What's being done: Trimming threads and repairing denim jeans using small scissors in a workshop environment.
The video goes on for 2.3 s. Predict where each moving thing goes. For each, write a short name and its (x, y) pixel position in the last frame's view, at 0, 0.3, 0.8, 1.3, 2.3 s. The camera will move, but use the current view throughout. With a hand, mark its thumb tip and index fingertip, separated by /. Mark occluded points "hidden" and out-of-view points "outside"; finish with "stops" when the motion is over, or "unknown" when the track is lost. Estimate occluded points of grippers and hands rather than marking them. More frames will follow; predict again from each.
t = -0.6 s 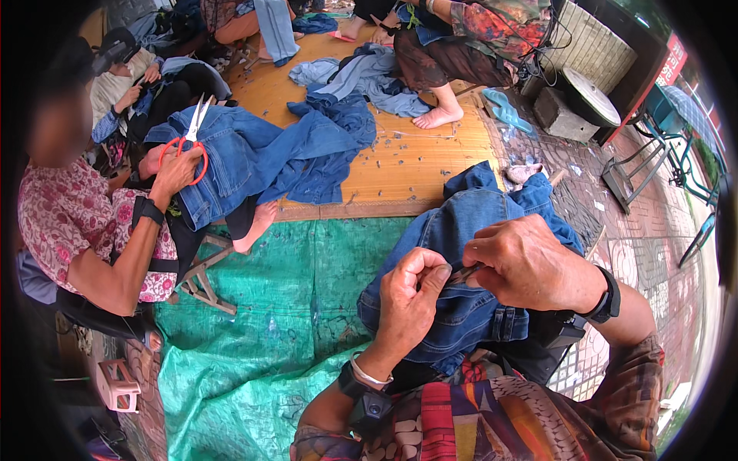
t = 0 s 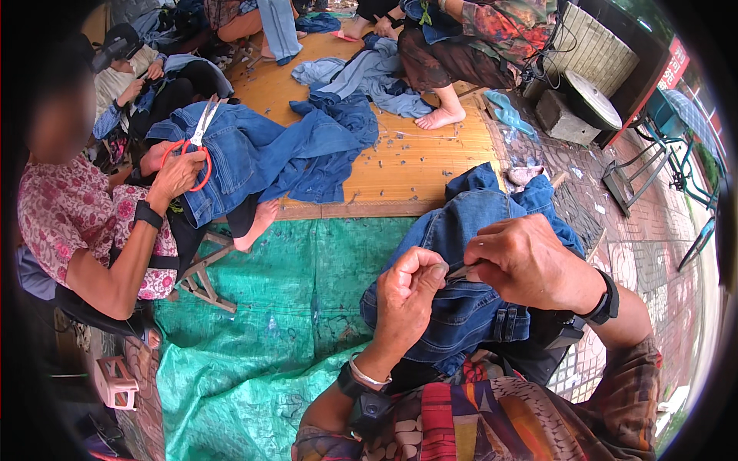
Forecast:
small thread snips: (464, 273) (501, 238) (486, 261) (462, 263) (490, 233)
left hand: (444, 266)/(441, 273) (309, 285)/(302, 282) (449, 278)/(447, 269) (435, 258)/(430, 267) (333, 276)/(331, 265)
right hand: (482, 273)/(488, 263) (501, 255)/(503, 239) (486, 272)/(487, 258) (478, 269)/(480, 256) (493, 247)/(493, 231)

